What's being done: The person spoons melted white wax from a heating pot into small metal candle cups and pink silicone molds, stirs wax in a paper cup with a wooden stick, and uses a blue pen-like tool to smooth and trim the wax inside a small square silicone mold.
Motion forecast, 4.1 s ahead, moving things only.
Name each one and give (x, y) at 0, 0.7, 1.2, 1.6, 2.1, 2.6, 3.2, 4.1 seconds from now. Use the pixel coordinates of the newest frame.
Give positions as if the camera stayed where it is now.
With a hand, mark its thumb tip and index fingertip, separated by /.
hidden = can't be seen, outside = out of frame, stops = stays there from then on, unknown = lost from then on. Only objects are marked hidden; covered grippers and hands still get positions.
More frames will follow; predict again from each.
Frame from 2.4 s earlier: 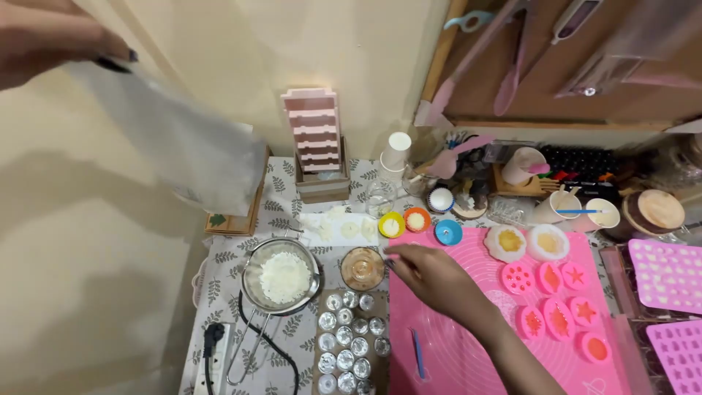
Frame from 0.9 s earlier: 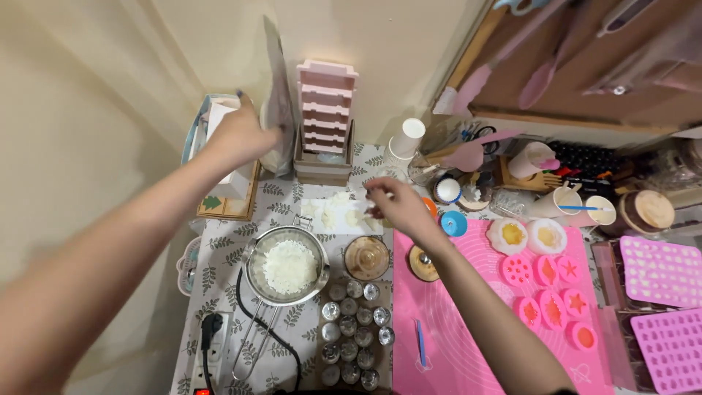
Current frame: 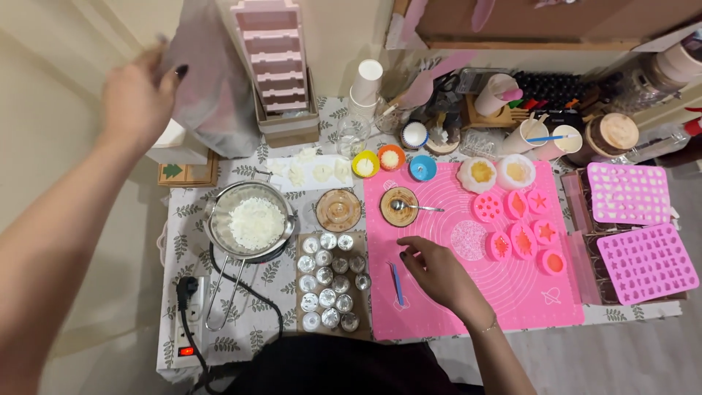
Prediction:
orange silicone cup: (391, 158) (391, 158) (391, 158) (391, 158) (391, 141) (386, 151) (388, 159) (400, 155)
small round white wax piece: (389, 160) (389, 160) (389, 160) (389, 160) (389, 160) hidden hidden (425, 173)
left hand: (177, 69)/(157, 40) (294, 123)/(280, 133) (207, 139)/(214, 123) (157, 335)/(154, 321) (169, 282)/(156, 266) (177, 263)/(162, 243) (209, 214)/(202, 188) (369, 202)/(368, 182)
right hand: (406, 254)/(402, 240) (420, 275)/(419, 262) (389, 170)/(385, 181) (373, 171)/(369, 183) (389, 168)/(404, 136) (383, 173)/(394, 149) (385, 169)/(393, 159) (435, 176)/(424, 170)

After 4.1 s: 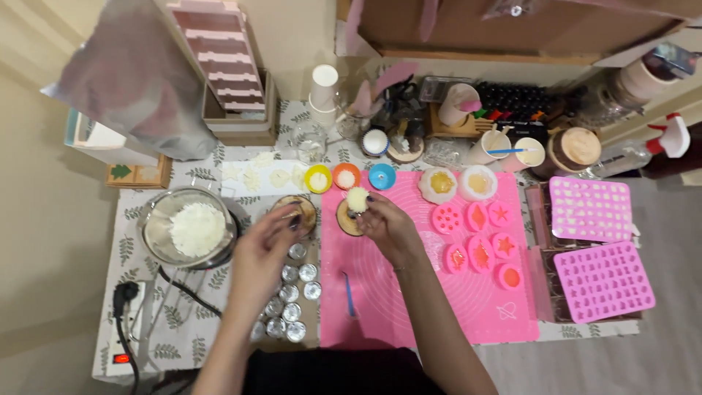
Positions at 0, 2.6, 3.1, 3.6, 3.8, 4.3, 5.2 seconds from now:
small round white wax piece: (358, 200) hidden hidden hidden (344, 361) (345, 167) (346, 170)
left hand: (291, 231)/(293, 209) (282, 130)/(287, 120) (275, 148)/(279, 131) (216, 156)/(222, 140) (213, 154)/(219, 138) (165, 186)/(167, 171) (251, 251)/(259, 241)

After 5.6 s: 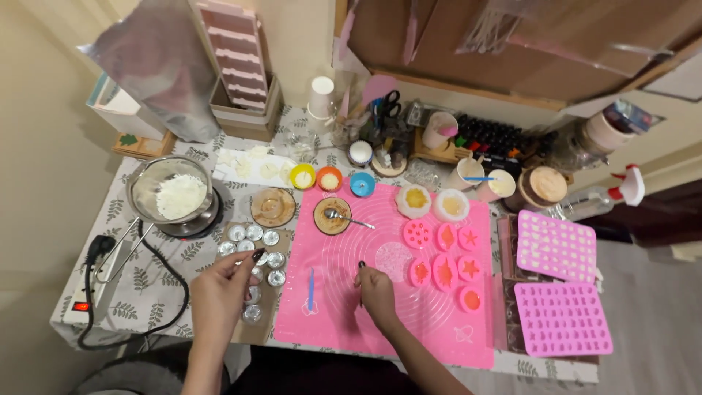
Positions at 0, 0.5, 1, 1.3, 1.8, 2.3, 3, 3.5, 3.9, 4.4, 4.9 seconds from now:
steel melting pot with wax flakes: (171, 191) (171, 191) (174, 195) (173, 192) (176, 194) (178, 196) (181, 195) stops
blue tweezers: (310, 289) (310, 289) (310, 289) (310, 289) (310, 289) (310, 289) (310, 289) (310, 289) (310, 289) (317, 285) (365, 302)
left hand: (250, 260)/(254, 253) (150, 266)/(121, 255) (152, 263)/(146, 266) (150, 256)/(144, 266) (152, 259)/(145, 269) (151, 260)/(144, 269) (155, 260)/(149, 269) (158, 261)/(152, 270) (100, 256)/(94, 240) (173, 255)/(187, 237) (304, 298)/(308, 261)
right hand: (362, 267)/(357, 285) (347, 274)/(341, 269) (290, 248)/(288, 241) (270, 253)/(267, 249) (208, 252)/(220, 241) (200, 257)/(221, 239) (196, 260)/(224, 241) (191, 264)/(220, 245) (275, 304)/(269, 301) (316, 295)/(327, 293) (374, 298)/(370, 298)

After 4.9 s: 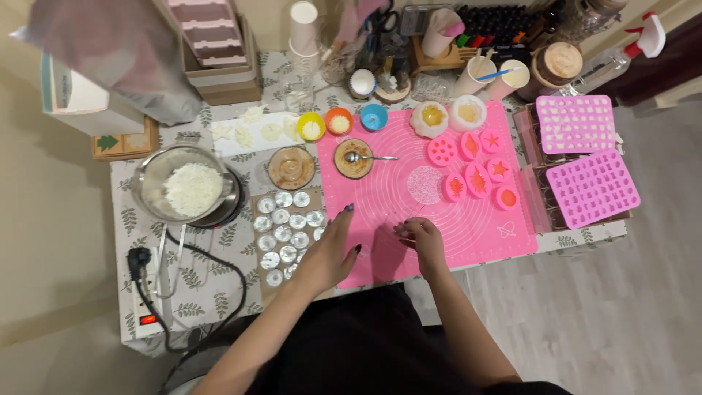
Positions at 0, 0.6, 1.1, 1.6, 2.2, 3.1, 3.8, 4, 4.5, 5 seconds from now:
blue tweezers: (404, 230) (455, 229) (457, 227) (449, 209) (430, 201) (388, 212) (385, 213) (394, 208) (508, 109) (466, 116)
left hand: (353, 246)/(344, 210) (377, 232)/(372, 207) (382, 213)/(373, 198) (368, 196)/(356, 189) (175, 170)/(160, 171) (155, 172)/(140, 159) (149, 164)/(147, 165) (149, 167)/(147, 168) (252, 210)/(250, 206) (296, 204)/(294, 202)
right hand: (410, 224)/(405, 225) (456, 227)/(449, 228) (458, 231)/(452, 231) (452, 211)/(446, 213) (432, 202)/(427, 203) (392, 214)/(386, 215) (393, 213)/(383, 217) (401, 215)/(393, 217) (514, 121)/(505, 119) (473, 124)/(468, 121)

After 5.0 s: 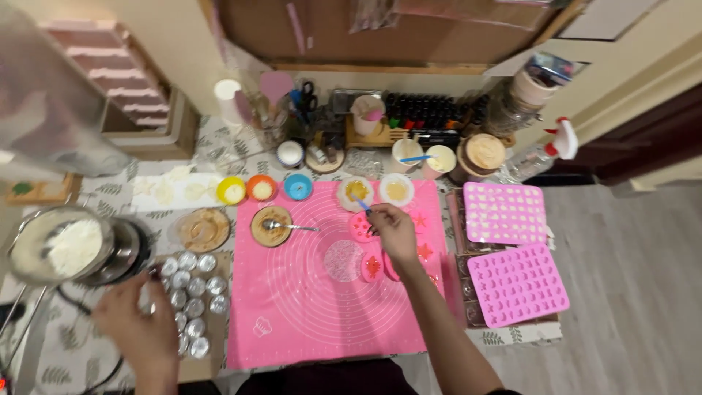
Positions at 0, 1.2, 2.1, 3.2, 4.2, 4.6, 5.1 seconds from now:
blue tweezers: (365, 207) (284, 206) (289, 216) stops
left hand: (150, 289)/(150, 285) (92, 353)/(82, 345) (83, 350)/(80, 330) (46, 375)/(41, 353) (106, 346)/(117, 330) (114, 350)/(121, 335) (128, 303)/(137, 294)
right hand: (371, 216)/(368, 212) (271, 236)/(272, 223) (177, 274)/(176, 260) (179, 265)/(179, 257) (231, 316)/(235, 306) (230, 316)/(234, 308) (237, 298)/(241, 286)

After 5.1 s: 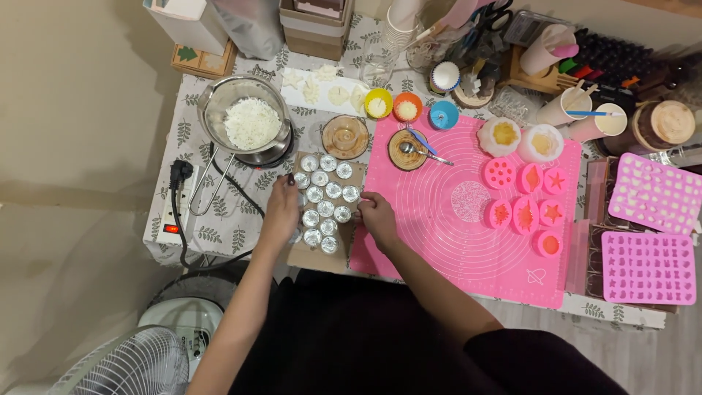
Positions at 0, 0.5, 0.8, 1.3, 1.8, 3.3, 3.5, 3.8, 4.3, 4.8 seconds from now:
left hand: (291, 182)/(287, 177) (306, 177)/(292, 169) (312, 175)/(298, 162) (333, 175)/(320, 149) (331, 174)/(316, 148) (298, 202)/(298, 198) (302, 193)/(318, 202) (368, 200)/(361, 172) (429, 199)/(428, 183) (532, 219)/(539, 198)
right hand: (363, 204)/(362, 195) (360, 184)/(360, 171) (351, 176)/(349, 156) (355, 184)/(353, 171) (355, 184)/(357, 171) (428, 218)/(422, 220) (435, 213)/(424, 232) (451, 238)/(456, 220) (554, 243)/(527, 244) (666, 300)/(657, 290)

